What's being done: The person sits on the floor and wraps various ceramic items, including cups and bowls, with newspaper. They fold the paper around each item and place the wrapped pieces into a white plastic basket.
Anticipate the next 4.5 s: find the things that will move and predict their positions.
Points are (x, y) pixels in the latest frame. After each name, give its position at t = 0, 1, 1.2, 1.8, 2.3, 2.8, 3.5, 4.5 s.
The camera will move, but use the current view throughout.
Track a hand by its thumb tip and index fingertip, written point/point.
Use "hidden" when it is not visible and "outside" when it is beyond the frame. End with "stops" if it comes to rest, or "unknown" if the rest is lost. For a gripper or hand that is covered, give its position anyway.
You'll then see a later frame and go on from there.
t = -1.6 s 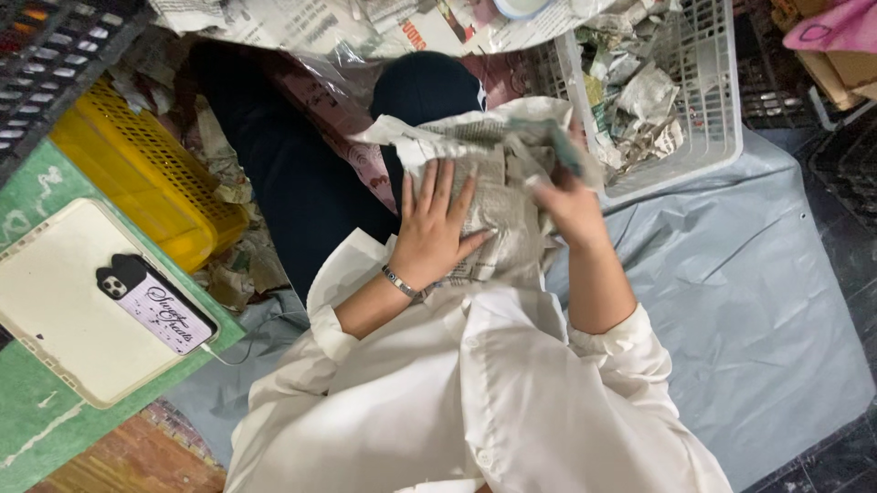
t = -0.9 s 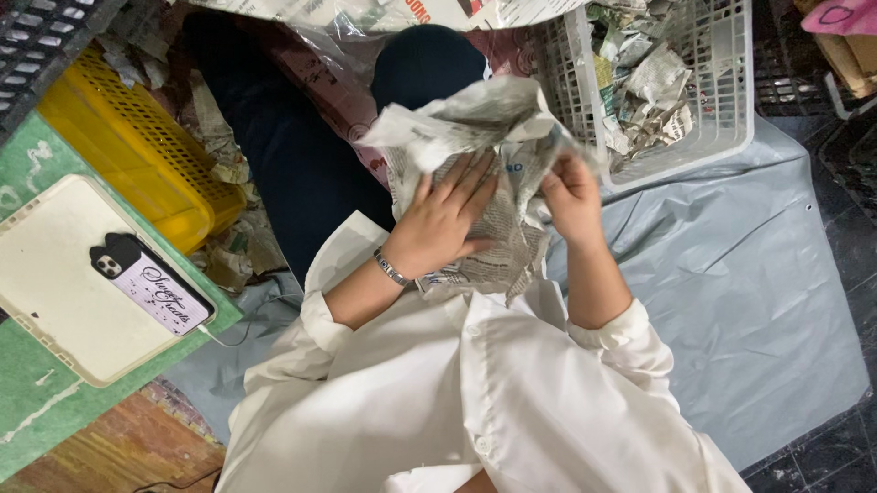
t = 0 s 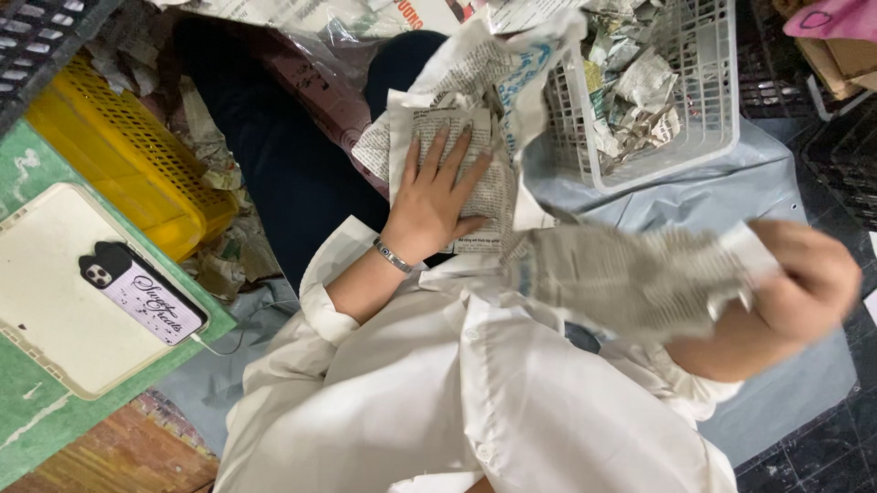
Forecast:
left hand: (487, 225)/(488, 157) (463, 157)/(469, 130) (493, 177)/(481, 130) (409, 200)/(407, 165) (469, 227)/(467, 159) (472, 209)/(469, 132) (474, 204)/(470, 133) (474, 217)/(475, 143)
right hand: (744, 239)/(751, 225) (472, 184)/(467, 169) (453, 193)/(445, 171) (446, 86)/(448, 69) (494, 54)/(480, 43) (526, 104)/(494, 98) (554, 267)/(558, 245) (608, 115)/(598, 112)

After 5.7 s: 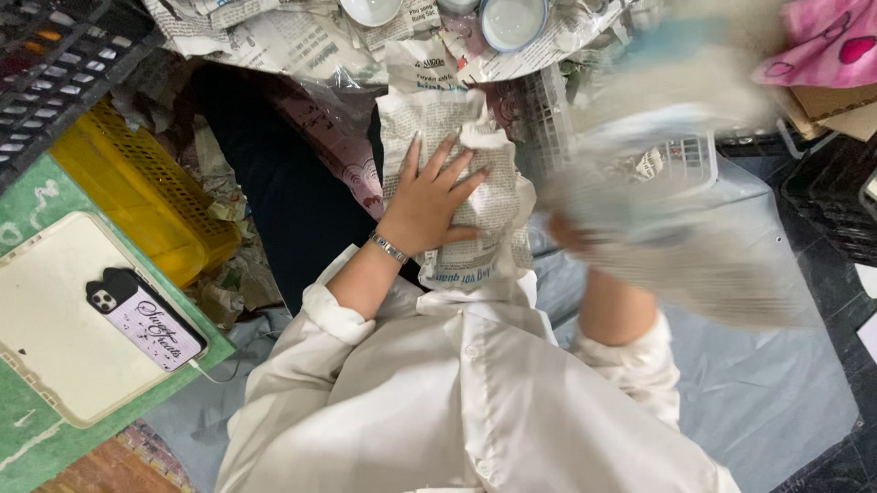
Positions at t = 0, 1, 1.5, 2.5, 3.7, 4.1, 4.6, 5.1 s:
left hand: (479, 235)/(482, 171) (458, 213)/(458, 165) (419, 220)/(406, 163) (465, 260)/(475, 227) (481, 206)/(474, 149) (473, 181)/(453, 119) (398, 214)/(428, 199) (427, 236)/(438, 238)
right hand: (565, 195)/(540, 186) (507, 184)/(503, 178) (513, 205)/(508, 198) (489, 206)/(497, 156) (495, 175)/(486, 140) (511, 201)/(490, 177) (519, 208)/(490, 188) (516, 222)/(500, 203)

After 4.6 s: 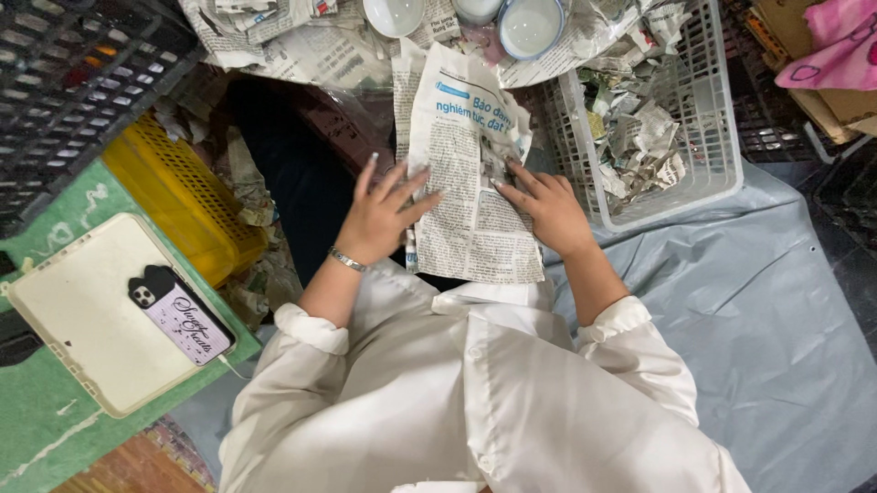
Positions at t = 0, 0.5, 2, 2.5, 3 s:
left hand: (411, 207)/(439, 192) (438, 227)/(449, 229) (423, 231)/(440, 225) (418, 168)/(447, 151) (422, 172)/(443, 154)
right hand: (529, 205)/(501, 185) (526, 218)/(510, 197) (531, 225)/(521, 219) (553, 158)/(547, 139) (533, 193)/(534, 175)

